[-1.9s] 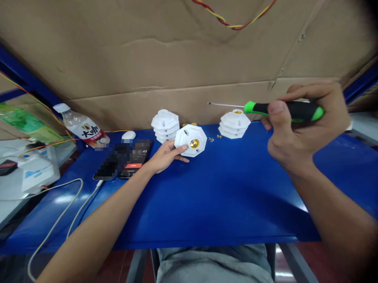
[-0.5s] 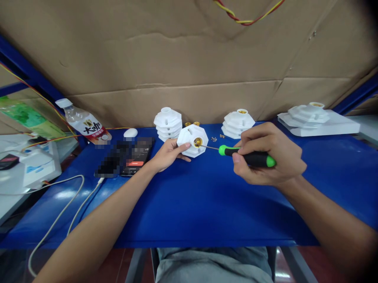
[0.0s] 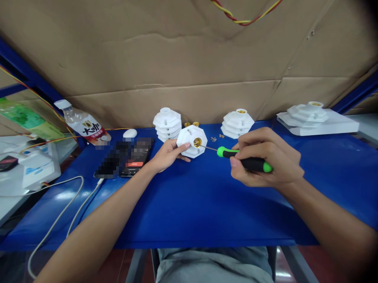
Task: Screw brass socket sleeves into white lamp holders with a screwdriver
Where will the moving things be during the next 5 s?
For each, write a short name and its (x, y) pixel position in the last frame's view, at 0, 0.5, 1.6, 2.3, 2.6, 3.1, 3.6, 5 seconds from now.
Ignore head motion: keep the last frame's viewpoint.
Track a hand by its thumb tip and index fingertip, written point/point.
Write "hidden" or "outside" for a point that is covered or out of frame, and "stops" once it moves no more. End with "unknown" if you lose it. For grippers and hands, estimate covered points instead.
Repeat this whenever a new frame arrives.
green and black screwdriver: (235, 156) (233, 157) (227, 156) (225, 144) (224, 146) (221, 151) stops
right hand: (230, 155)/(238, 160) (228, 156)/(236, 162) (221, 156)/(225, 160) (227, 146)/(228, 140) (226, 148)/(228, 139) (217, 151)/(226, 149) (218, 153)/(222, 148) (219, 152)/(217, 144)

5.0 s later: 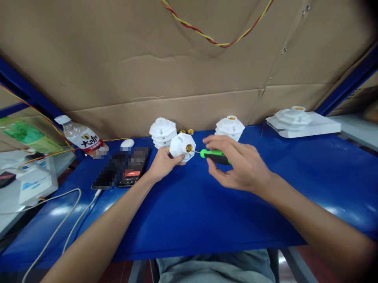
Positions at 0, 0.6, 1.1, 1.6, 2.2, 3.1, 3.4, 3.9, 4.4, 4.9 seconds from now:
green and black screwdriver: (211, 155) (213, 155) (211, 153) (212, 154) (214, 153) (213, 147) (213, 150) stops
right hand: (210, 157)/(207, 150) (207, 155)/(215, 153) (208, 158)/(210, 148) (212, 155)/(207, 150) (210, 152)/(216, 151) (219, 154)/(214, 146) (217, 154)/(209, 153) (213, 152)/(213, 145) (211, 149)/(216, 150) (214, 146)/(217, 148)

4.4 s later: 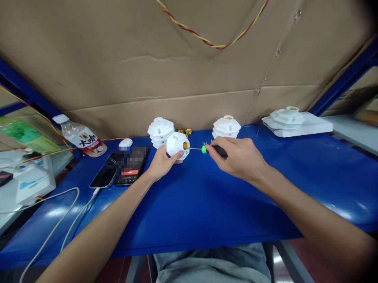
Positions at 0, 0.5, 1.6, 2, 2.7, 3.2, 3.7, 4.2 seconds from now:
green and black screwdriver: (209, 150) (211, 149) (210, 155) (210, 151) (207, 136) (203, 141) (209, 148) (211, 147)
white octagonal lamp holder: (178, 146) (179, 147) (178, 146) (177, 146) (180, 143) (186, 149) (188, 148) (189, 150)
left hand: (185, 151)/(184, 146) (186, 152)/(184, 146) (186, 153)/(183, 148) (185, 152)/(183, 149) (185, 152)/(181, 139) (188, 152)/(187, 140) (188, 153)/(186, 140) (193, 157)/(192, 144)
right hand: (208, 147)/(213, 149) (211, 145)/(214, 147) (209, 156)/(216, 156) (209, 152)/(219, 159) (211, 138)/(213, 143) (201, 152)/(205, 145) (198, 153)/(207, 153) (194, 155)/(197, 146)

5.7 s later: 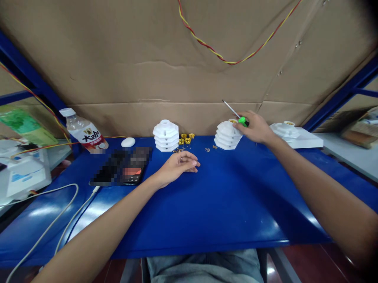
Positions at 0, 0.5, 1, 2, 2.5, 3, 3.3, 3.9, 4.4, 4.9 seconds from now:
green and black screwdriver: (241, 119) (217, 146) (193, 137) (224, 148) (212, 160) (213, 158) (217, 149) (216, 139) (229, 137) (225, 139)
white octagonal lamp holder: (166, 128) (167, 129) (167, 129) (198, 162) (202, 172) stops
brass socket sleeve: hidden hidden hidden (209, 149) (202, 163) (201, 166) stops
left hand: (199, 163)/(197, 161) (167, 129)/(162, 120) (170, 124)/(166, 124) (203, 166)/(201, 155) (207, 172)/(205, 163) (207, 174)/(202, 165) (205, 174)/(203, 161) (205, 177)/(204, 169) (200, 161)/(199, 157) (197, 158)/(198, 154)
right hand: (235, 124)/(233, 117) (214, 151)/(211, 152) (191, 144)/(191, 144) (208, 154)/(206, 145) (202, 167)/(198, 160) (202, 170)/(198, 160) (209, 157)/(204, 150) (217, 141)/(220, 135) (223, 134)/(233, 128) (220, 137)/(228, 130)

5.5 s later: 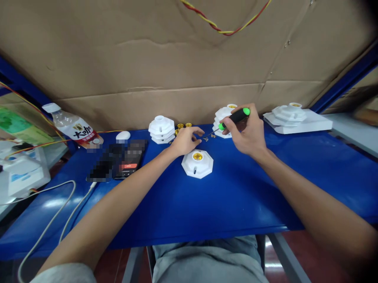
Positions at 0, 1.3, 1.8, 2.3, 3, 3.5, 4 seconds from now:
green and black screwdriver: (227, 124) (230, 122) (228, 124) (223, 126) (219, 123) (212, 129) (204, 154)
left hand: (200, 140)/(205, 134) (205, 138)/(206, 138) (198, 141)/(199, 141) (192, 140)/(195, 141) (178, 144)/(181, 141) (179, 145)/(181, 145) (178, 148)/(179, 148)
right hand: (223, 120)/(231, 110) (228, 118)/(236, 111) (231, 119)/(239, 112) (221, 123)/(236, 116) (218, 123)/(234, 118) (213, 131)/(208, 130) (199, 162)/(200, 159)

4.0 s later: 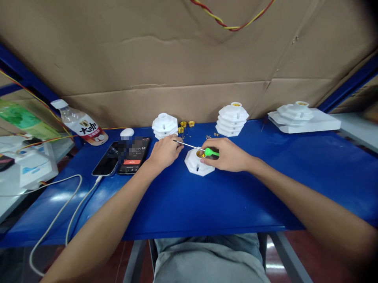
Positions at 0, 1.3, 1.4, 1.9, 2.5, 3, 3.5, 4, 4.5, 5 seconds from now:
green and black screwdriver: (207, 152) (215, 135) (215, 136) (214, 136) (217, 135) (207, 145) (220, 123) (256, 111) (233, 133) (229, 136)
white octagonal lamp holder: (200, 160) (199, 142) (198, 143) (197, 143) (198, 137) (196, 144) (197, 150) stops
left hand: (181, 146)/(182, 146) (194, 139)/(195, 140) (195, 139)/(195, 140) (195, 139)/(195, 139) (191, 133)/(201, 143) (199, 141)/(199, 142) (196, 146)/(197, 146) stops
right hand: (202, 160)/(203, 157) (204, 140)/(208, 142) (204, 140)/(207, 143) (203, 140)/(207, 142) (203, 137)/(209, 140) (201, 148)/(205, 150) (222, 131)/(213, 123) (261, 99)/(269, 98) (226, 132)/(240, 119) (218, 139)/(232, 123)

